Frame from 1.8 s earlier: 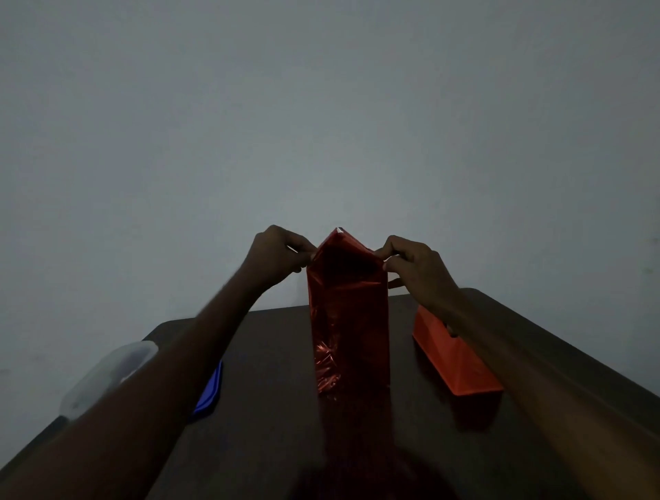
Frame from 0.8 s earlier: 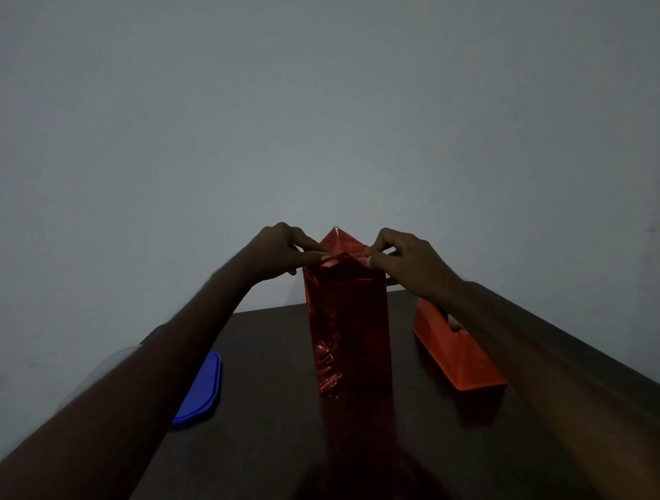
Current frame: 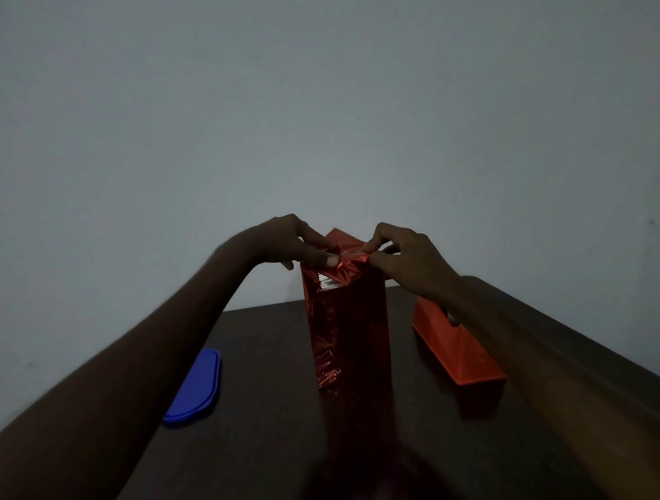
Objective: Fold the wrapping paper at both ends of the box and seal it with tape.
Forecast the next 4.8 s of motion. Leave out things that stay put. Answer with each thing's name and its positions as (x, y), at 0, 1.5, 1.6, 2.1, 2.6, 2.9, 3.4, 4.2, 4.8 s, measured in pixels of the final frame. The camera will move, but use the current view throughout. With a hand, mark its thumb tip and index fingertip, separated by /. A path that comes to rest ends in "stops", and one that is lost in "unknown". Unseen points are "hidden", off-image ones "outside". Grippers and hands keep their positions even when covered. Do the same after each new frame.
piece of clear tape: hidden hidden hidden hidden hidden hidden (471, 307) (477, 348) (428, 273)
right hand: (372, 256)/(372, 257) (369, 248)/(339, 249) (368, 248)/(339, 248) (370, 248)/(345, 244) (475, 303)/(486, 296) (477, 316)/(493, 312) (482, 301)/(482, 308) (477, 350)/(483, 354) (424, 274)/(427, 283)

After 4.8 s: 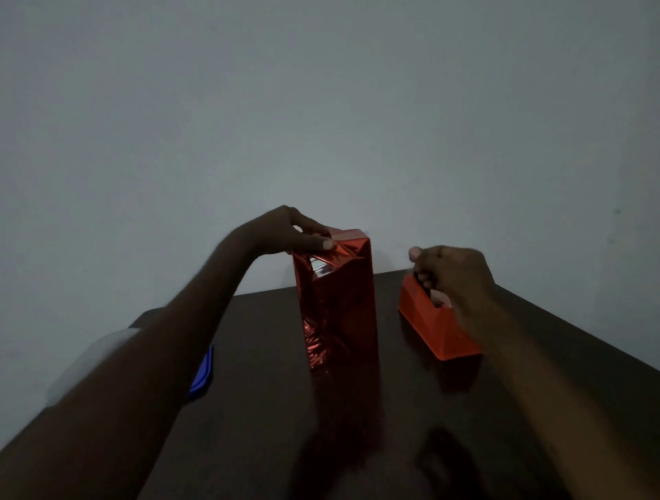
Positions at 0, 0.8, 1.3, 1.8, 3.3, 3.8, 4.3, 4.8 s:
piece of clear tape: (414, 255) (331, 234) (336, 237) hidden hidden hidden hidden hidden
left hand: (335, 245)/(335, 235) (332, 246)/(332, 234) (332, 245)/(331, 232) (329, 244)/(329, 234) (320, 208)/(316, 202) (334, 212)/(335, 207) (331, 209)/(328, 207) (330, 217)/(323, 214)
right hand: (410, 256)/(412, 264) (326, 237)/(347, 236) (341, 235)/(342, 243) (336, 234)/(343, 242) (352, 233)/(351, 234) stops

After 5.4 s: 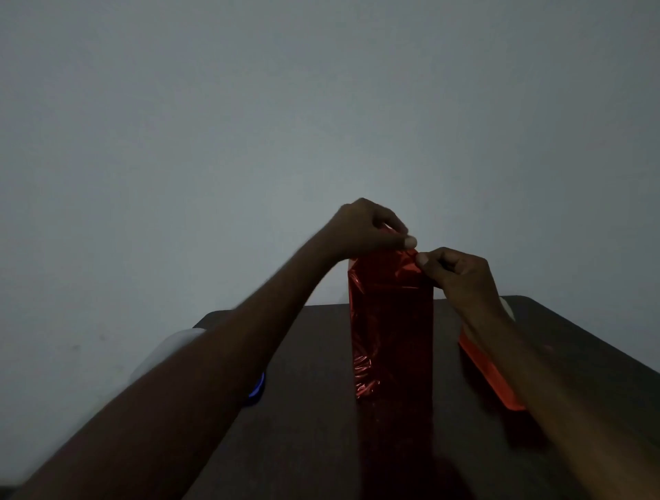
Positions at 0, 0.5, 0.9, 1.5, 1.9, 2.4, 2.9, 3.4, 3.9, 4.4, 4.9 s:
left hand: (411, 240)/(403, 233) (404, 239)/(403, 234) (368, 233)/(366, 221) (347, 239)/(350, 233) (359, 239)/(365, 234) (368, 238)/(367, 237) (372, 233)/(371, 239) (369, 232)/(367, 239) (370, 236)/(368, 239) (371, 247)/(371, 250) (373, 246)/(373, 249)
right hand: (417, 255)/(413, 265) (414, 261)/(414, 266) (412, 257)/(411, 263) (382, 228)/(382, 226) (379, 226)/(380, 226) (377, 223)/(379, 226) (414, 249)/(416, 253) (408, 247)/(410, 255) (412, 250)/(412, 253) (408, 252)/(408, 252) (412, 249)/(413, 245)

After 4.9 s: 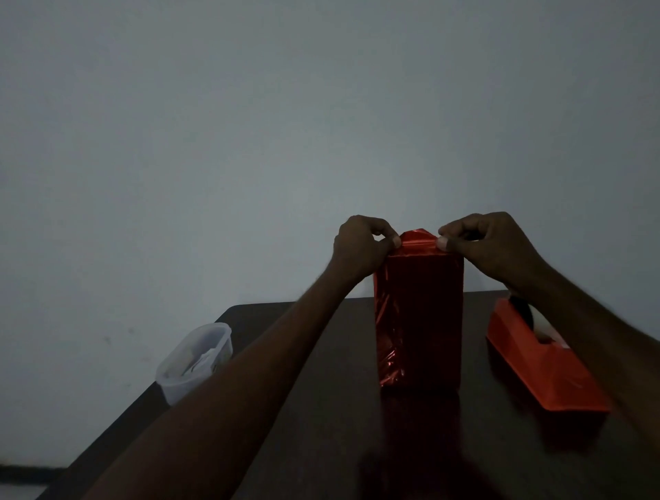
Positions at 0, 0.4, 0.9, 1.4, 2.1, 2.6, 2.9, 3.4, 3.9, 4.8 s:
box wrapped in shiny red paper: (419, 315) (417, 319) (416, 320) (416, 320) (416, 319) (419, 324) (421, 331) stops
left hand: (396, 238)/(395, 241) (395, 243)/(394, 246) (394, 245)/(392, 247) (394, 251)/(402, 247) (387, 254)/(393, 245) (437, 274)/(421, 251) (442, 293)/(423, 246) (441, 293)/(419, 244) (443, 293)/(419, 244) (441, 295)/(417, 249)
right hand: (438, 241)/(439, 236) (434, 244)/(439, 243) (433, 249)/(435, 244) (438, 247)/(426, 245) (442, 246)/(428, 246) (441, 245)/(429, 244) (454, 244)/(436, 246) (541, 321)/(557, 311) (571, 339)/(588, 334) (584, 358)/(581, 364)

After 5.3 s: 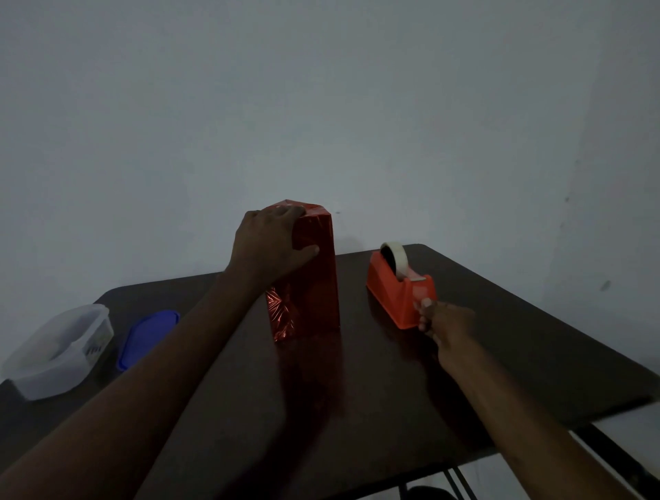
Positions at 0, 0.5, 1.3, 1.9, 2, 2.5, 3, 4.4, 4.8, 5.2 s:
piece of clear tape: (421, 295) (376, 229) (312, 209) (315, 210) (313, 211) hidden hidden hidden hidden hidden
piece of clear tape: hidden hidden hidden hidden hidden hidden hidden hidden (410, 261) (422, 286)
right hand: (419, 302)/(417, 306) (373, 232)/(376, 237) (314, 209)/(327, 206) (315, 204)/(317, 214) (312, 214)/(313, 219) (305, 210)/(316, 217) (320, 201)/(314, 220) (413, 276)/(423, 271) (410, 255)/(419, 264) (422, 285)/(420, 292)

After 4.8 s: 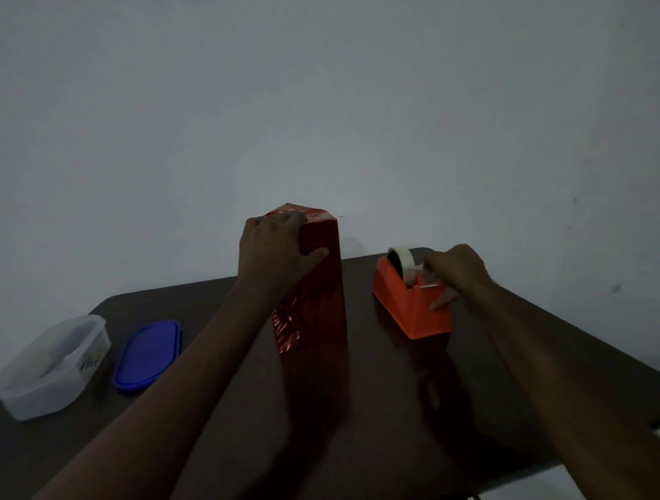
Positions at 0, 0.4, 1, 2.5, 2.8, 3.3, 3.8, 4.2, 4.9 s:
box wrapped in shiny red paper: (312, 289) (313, 289) (313, 290) (312, 286) (311, 285) (314, 285) (305, 276) stops
piece of clear tape: (421, 268) (434, 295) (431, 300) (338, 198) (283, 181) (292, 194) (286, 194) (284, 196) (280, 191)
left hand: (326, 248)/(300, 219) (325, 248)/(299, 219) (324, 250)/(299, 219) (327, 247)/(304, 215) (327, 245)/(305, 213) (329, 245)/(305, 205) (262, 204)/(264, 201) (263, 193)/(261, 197) (281, 184)/(269, 197)
right hand: (421, 262)/(431, 271) (433, 293)/(432, 301) (428, 301)/(430, 303) (344, 190)/(340, 193) (286, 178)/(285, 180) (296, 190)/(293, 192) (291, 193)/(289, 195) (287, 193)/(288, 196) (286, 194)/(287, 197)

